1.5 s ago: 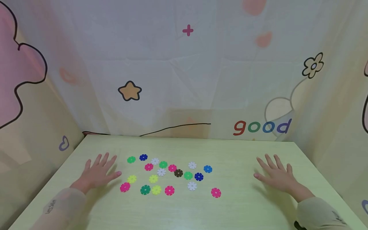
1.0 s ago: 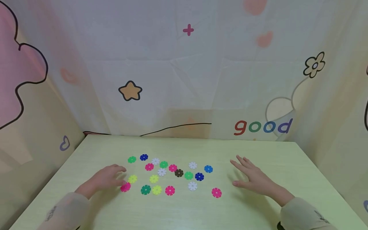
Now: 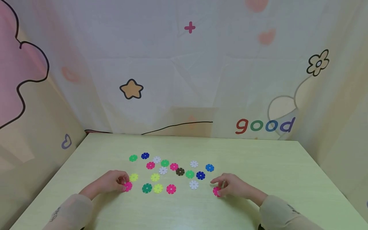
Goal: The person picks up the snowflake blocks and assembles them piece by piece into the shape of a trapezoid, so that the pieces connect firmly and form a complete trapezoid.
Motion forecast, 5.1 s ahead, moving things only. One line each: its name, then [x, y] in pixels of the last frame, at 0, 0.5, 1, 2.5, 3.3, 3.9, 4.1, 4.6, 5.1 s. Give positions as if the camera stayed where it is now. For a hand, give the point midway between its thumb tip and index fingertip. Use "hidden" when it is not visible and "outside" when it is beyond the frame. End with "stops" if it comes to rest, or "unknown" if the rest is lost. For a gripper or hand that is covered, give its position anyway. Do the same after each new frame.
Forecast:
pink snowflake block: [128, 187] [128, 186] [129, 186] [176, 185] [175, 188] [174, 185] [169, 183] stops
pink snowflake block: [217, 191] [217, 191] [220, 190] [189, 182] [188, 186] [183, 184] [176, 184] stops
left hand: [135, 181] [135, 181] [136, 180] [179, 182] [182, 184] [178, 182] [171, 180] stops
right hand: [213, 183] [215, 186] [216, 184] [188, 175] [187, 178] [189, 177] [194, 176] [194, 179] [194, 180]

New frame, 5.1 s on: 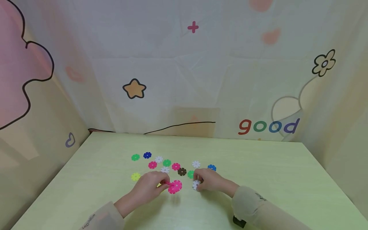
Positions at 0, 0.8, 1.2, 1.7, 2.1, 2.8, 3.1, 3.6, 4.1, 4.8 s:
pink snowflake block: [170, 185] [171, 183] [173, 185] [174, 182] [172, 187] [172, 192] [173, 193] [168, 189] [168, 187] [168, 184]
pink snowflake block: [177, 185] [179, 184] [180, 185] [181, 183] [180, 187] [181, 194] [182, 193] [177, 190] [177, 188] [175, 185]
white snowflake block: [196, 185] [192, 183] [189, 184] [189, 182] [188, 185] [189, 192] [190, 189] [184, 188] [184, 187] [182, 183]
left hand: [173, 181] [174, 181] [176, 182] [182, 179] [185, 183] [185, 191] [189, 189] [182, 185] [182, 183] [180, 180]
right hand: [196, 180] [193, 177] [191, 179] [190, 177] [190, 180] [189, 188] [191, 186] [206, 164] [210, 163] [214, 165]

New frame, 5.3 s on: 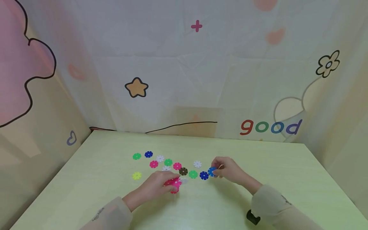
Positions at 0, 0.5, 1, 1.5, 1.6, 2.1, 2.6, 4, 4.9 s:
pink snowflake block: [169, 183] [172, 183] [173, 185] [175, 188] [175, 188] [174, 191] hidden hidden hidden
pink snowflake block: [177, 183] [180, 182] [181, 184] [182, 186] [183, 187] [182, 189] [177, 190] [163, 182] [167, 180]
white snowflake block: [184, 181] [187, 180] [189, 182] [190, 184] [191, 184] [189, 187] [185, 188] [171, 180] [175, 177]
light blue snowflake block: [212, 172] [202, 179] [198, 182] [198, 184] [198, 184] [197, 187] [193, 188] [178, 180] [182, 177]
left hand: [181, 178] [185, 177] [186, 179] [188, 181] [188, 183] [188, 185] [190, 185] [177, 176] [181, 173]
right hand: [211, 167] [201, 172] [198, 175] [198, 177] [199, 177] [197, 180] [193, 180] [194, 171] [198, 168]

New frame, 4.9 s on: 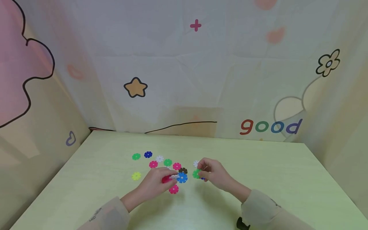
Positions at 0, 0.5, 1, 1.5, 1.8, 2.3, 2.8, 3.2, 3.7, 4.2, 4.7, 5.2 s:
pink snowflake block: [166, 180] [169, 181] [170, 184] [170, 186] [170, 187] hidden hidden hidden hidden [147, 189] [150, 187] [152, 186]
white snowflake block: [174, 177] [178, 179] [177, 183] [178, 185] [178, 186] hidden hidden hidden hidden hidden hidden hidden
light blue snowflake block: [182, 178] [185, 180] [185, 184] [186, 187] [186, 188] [181, 186] [163, 175] [160, 175] [160, 175] [160, 173] [162, 171] [164, 169]
light green snowflake block: [197, 174] [196, 180] [194, 183] [194, 186] [194, 186] [187, 183] [170, 172] [167, 171] [167, 171] [166, 169] [167, 165] [167, 165]
brown snowflake block: [183, 171] [183, 171] [183, 171] [183, 171] [183, 171] [183, 171] [183, 171] [182, 171] [183, 172] [188, 177] [198, 175] [199, 172]
left hand: [181, 174] [184, 176] [187, 180] [188, 183] [188, 184] [187, 185] [171, 172] [167, 171] [168, 171] [167, 170] [169, 168] [171, 166]
right hand: [198, 168] [196, 175] [195, 178] [194, 181] [192, 181] [188, 179] [187, 165] [184, 166] [184, 169] [189, 173] [198, 170] [199, 167]

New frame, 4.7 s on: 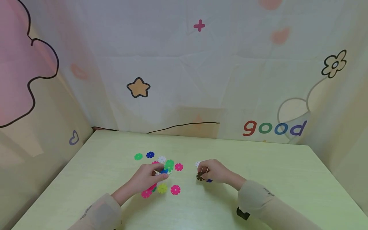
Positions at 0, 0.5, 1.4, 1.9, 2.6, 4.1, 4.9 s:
pink snowflake block: [146, 194] [149, 194] [158, 198] [156, 198] [155, 202] [161, 219] [156, 212]
pink snowflake block: [152, 188] [154, 186] [162, 190] [162, 191] [162, 194] [164, 210] [160, 204]
white snowflake block: hidden hidden [168, 186] [169, 186] [169, 190] [168, 201] [163, 198]
light blue snowflake block: [164, 171] [166, 169] hidden hidden hidden [170, 194] [166, 192]
light green snowflake block: [169, 166] [169, 165] [178, 169] [179, 172] [181, 175] [175, 183] [171, 181]
brown snowflake block: [200, 176] [201, 173] [189, 171] [190, 172] [191, 177] [184, 181] [180, 180]
left hand: [171, 169] [173, 167] [180, 165] [181, 167] [183, 170] [183, 180] [181, 179]
right hand: [201, 171] [201, 168] [191, 167] [191, 168] [191, 174] [200, 174] [207, 174]

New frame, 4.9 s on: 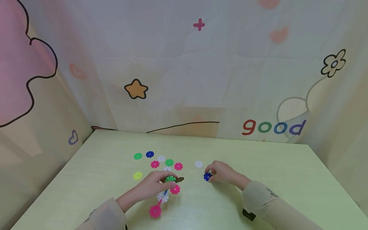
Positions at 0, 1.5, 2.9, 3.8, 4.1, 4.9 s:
pink snowflake block: [155, 211] hidden hidden [161, 208] [163, 206] [160, 208]
light green snowflake block: [170, 181] [172, 180] [178, 190] [175, 189] [169, 179] [163, 177]
brown snowflake block: [179, 180] [181, 181] [186, 191] [183, 186] [177, 176] [171, 173]
dark blue snowflake block: [208, 176] [196, 177] [194, 189] [190, 183] [185, 172] [178, 169]
left hand: [180, 178] [181, 177] [187, 188] [190, 184] [185, 175] [177, 170]
right hand: [206, 173] [198, 173] [195, 185] [191, 178] [195, 162] [197, 160]

